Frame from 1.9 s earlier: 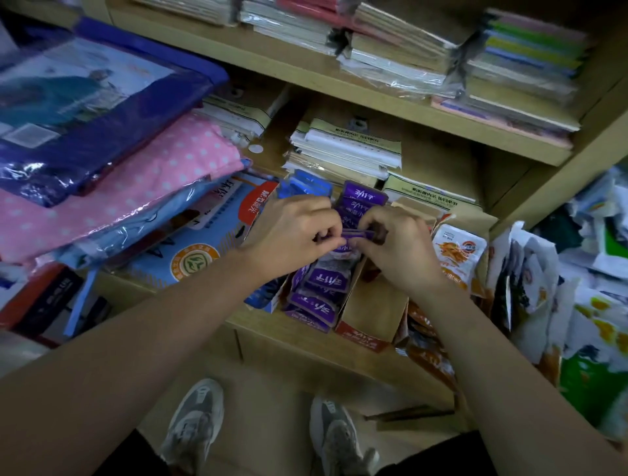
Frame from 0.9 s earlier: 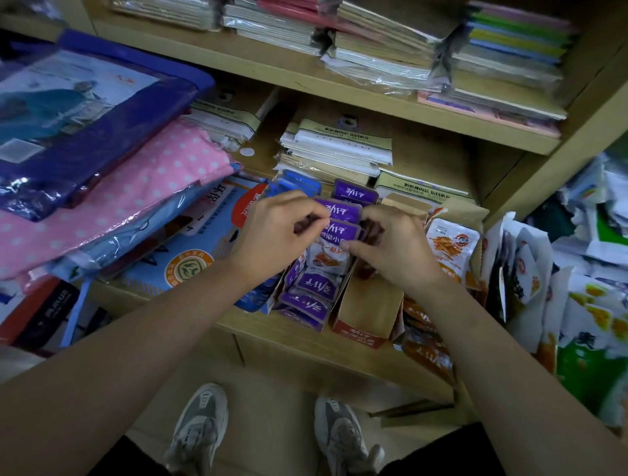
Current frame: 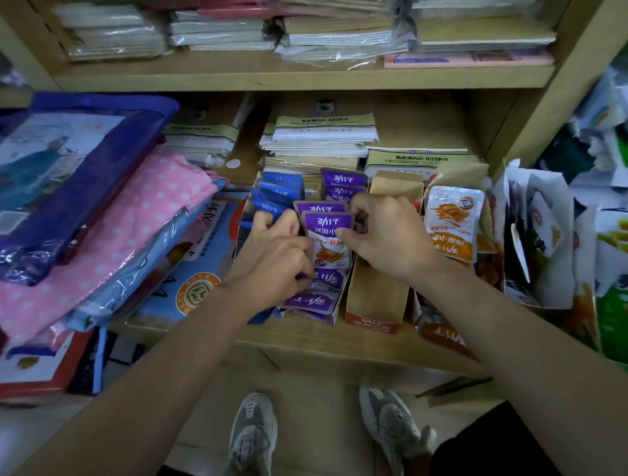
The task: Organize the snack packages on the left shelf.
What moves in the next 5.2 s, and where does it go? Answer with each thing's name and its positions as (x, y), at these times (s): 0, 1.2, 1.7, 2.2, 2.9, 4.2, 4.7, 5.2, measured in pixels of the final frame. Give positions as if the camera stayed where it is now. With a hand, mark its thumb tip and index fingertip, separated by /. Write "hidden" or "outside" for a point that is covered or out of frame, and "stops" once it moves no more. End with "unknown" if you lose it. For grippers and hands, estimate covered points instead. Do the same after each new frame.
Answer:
purple snack packet: hidden (310, 281) (279, 239) (266, 236) (316, 260) (315, 258) (322, 249) (324, 259)
left hand: (316, 285)/(314, 278) (306, 276)/(283, 250) (265, 221)/(266, 225) (245, 218)/(246, 200) (304, 229)/(305, 234) (306, 228)/(296, 226) (315, 327)/(316, 302) (318, 319)/(313, 319)
right hand: (338, 230)/(352, 219) (331, 236)/(334, 216) (335, 229)/(338, 199) (336, 232)/(333, 203) (323, 254)/(321, 220) (324, 264)/(315, 231) (318, 248)/(322, 228) (321, 259)/(326, 239)

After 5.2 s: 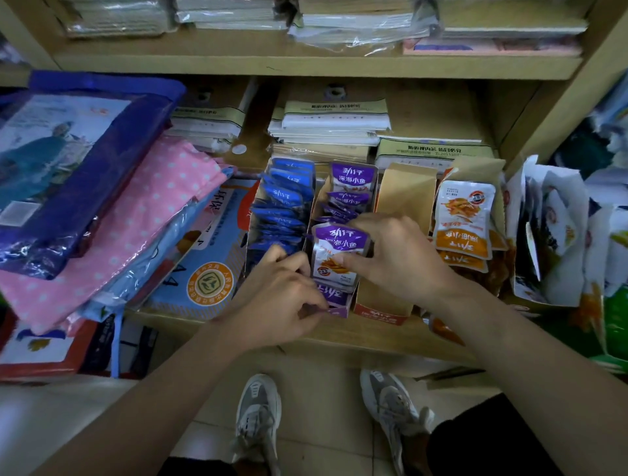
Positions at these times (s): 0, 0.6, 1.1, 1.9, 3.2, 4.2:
purple snack packet: (337, 254) (339, 255) (346, 255) (338, 260) (331, 300) (332, 267)
purple snack packet: hidden hidden hidden hidden (323, 336) (324, 295)
left hand: (330, 312)/(324, 312) (324, 324)/(328, 293) (316, 282)/(329, 293) (322, 247)/(316, 249) (295, 370)/(310, 346) (290, 278)/(295, 285)
right hand: (334, 254)/(338, 234) (338, 254)/(342, 232) (347, 247)/(352, 227) (336, 263)/(333, 221) (332, 306)/(340, 266) (335, 278)/(337, 236)

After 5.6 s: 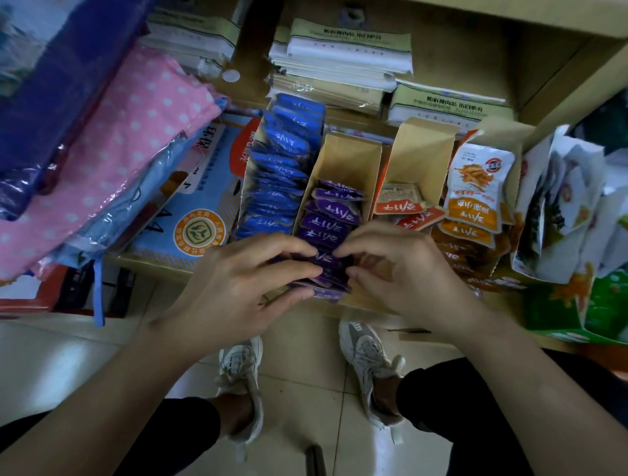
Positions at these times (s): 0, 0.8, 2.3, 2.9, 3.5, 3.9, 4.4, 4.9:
purple snack packet: (319, 285) (320, 267) (340, 229) (340, 229) (340, 229) (340, 229) (340, 229) (347, 241)
left hand: (311, 284)/(313, 264) (313, 276)/(315, 261) (328, 234)/(323, 171) (328, 236)/(330, 190) (328, 241)/(328, 200) (330, 235)/(335, 184) (332, 219)/(294, 161) (316, 209)/(304, 191)
right hand: (350, 270)/(338, 251) (353, 181)/(360, 157) (332, 209)/(361, 133) (365, 158)/(365, 154) (364, 158)/(361, 154) (371, 147)/(377, 120) (363, 215)/(392, 163) (362, 212)/(366, 191)

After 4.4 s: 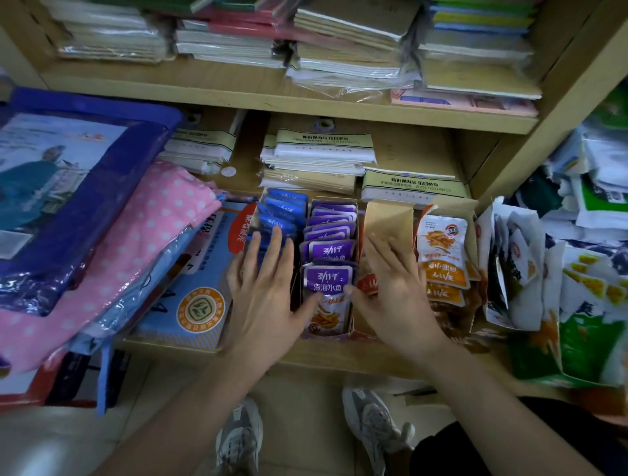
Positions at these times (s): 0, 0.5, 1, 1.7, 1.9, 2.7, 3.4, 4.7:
purple snack packet: (327, 297) (336, 315) (336, 324) (344, 332) stops
red snack packet: (372, 278) (372, 278) (372, 278) (372, 278) (372, 278) (372, 278) (372, 278) (382, 235)
red snack packet: (387, 297) (387, 297) (387, 297) (387, 297) (387, 297) (387, 297) (387, 297) (384, 326)
red cardboard display box: (385, 265) (385, 265) (385, 265) (385, 265) (385, 265) (385, 265) (372, 291) (375, 288)
left hand: (320, 289)/(285, 241) (306, 281)/(295, 265) (309, 272)/(301, 265) (322, 283)/(313, 242) (322, 280)/(317, 232) (344, 295)/(352, 258) (355, 366)/(370, 360) (371, 339)/(366, 314)
right hand: (347, 283)/(367, 237) (346, 281)/(349, 261) (350, 266)/(350, 261) (344, 281)/(348, 235) (350, 281)/(350, 234) (417, 299)/(411, 276) (375, 331)/(370, 288) (406, 231)/(404, 236)

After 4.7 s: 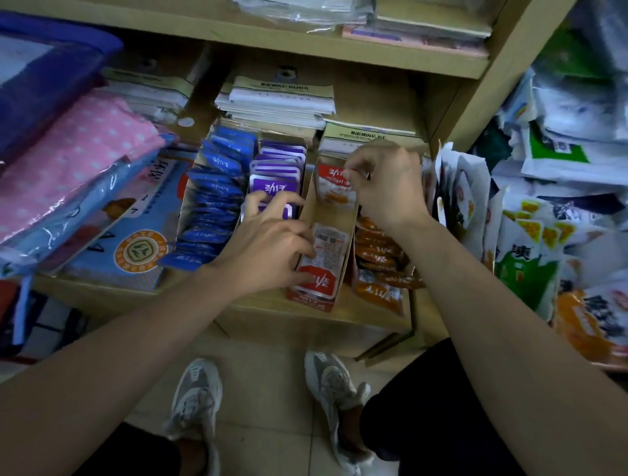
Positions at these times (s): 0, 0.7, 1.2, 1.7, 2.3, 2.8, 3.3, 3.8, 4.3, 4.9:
red snack packet: (336, 184) (334, 190) (327, 200) (323, 218) (320, 224) (315, 218) (324, 201) (327, 187) (329, 189) (313, 159)
red snack packet: (322, 261) (316, 265) (300, 308) (300, 308) (304, 312) (300, 288) (305, 237) (317, 219) stops
red cardboard display box: (326, 236) (323, 241) (315, 252) (308, 268) (312, 266) (305, 268) (305, 260) (313, 251) (313, 252) (327, 226)
left hand: (314, 280)/(311, 257) (299, 303)/(301, 261) (305, 231)/(301, 226) (306, 202)/(288, 201) (306, 296)/(315, 245) (302, 249)/(297, 250) (309, 216)/(307, 209) (314, 198)/(307, 171) (303, 220)/(301, 203) (312, 289)/(303, 289)
right hand: (351, 168)/(349, 175) (352, 169)/(349, 163) (346, 182)/(343, 175) (331, 203)/(325, 185) (335, 198)/(331, 182) (332, 198)/(328, 185) (346, 198)/(338, 190) (342, 201)/(340, 176) (337, 200)/(357, 156) (348, 169)/(351, 157)

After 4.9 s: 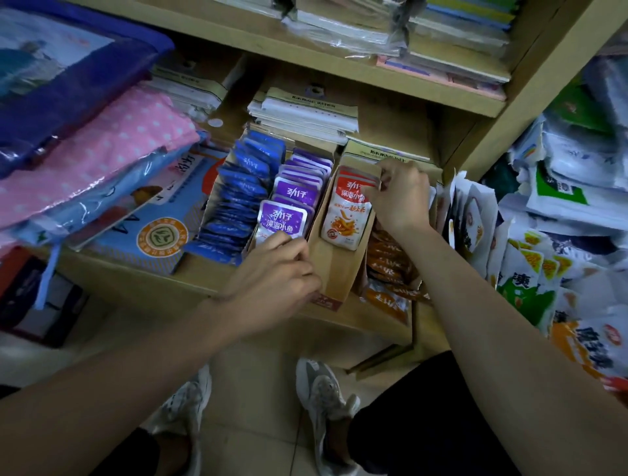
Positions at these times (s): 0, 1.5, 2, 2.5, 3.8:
red snack packet: (347, 212) (323, 206) (327, 193) stops
red cardboard display box: (343, 234) (315, 227) stops
orange snack packet: hidden hidden hidden (392, 238) (394, 258)
left hand: (325, 291)/(315, 290) (313, 250)/(310, 235) (304, 258)/(308, 234) (340, 281)/(346, 262) (383, 261)/(395, 235)
right hand: (367, 184)/(371, 174) (329, 199)/(343, 154) (332, 201)/(351, 148) (403, 241)/(400, 223) (445, 325)/(428, 276)

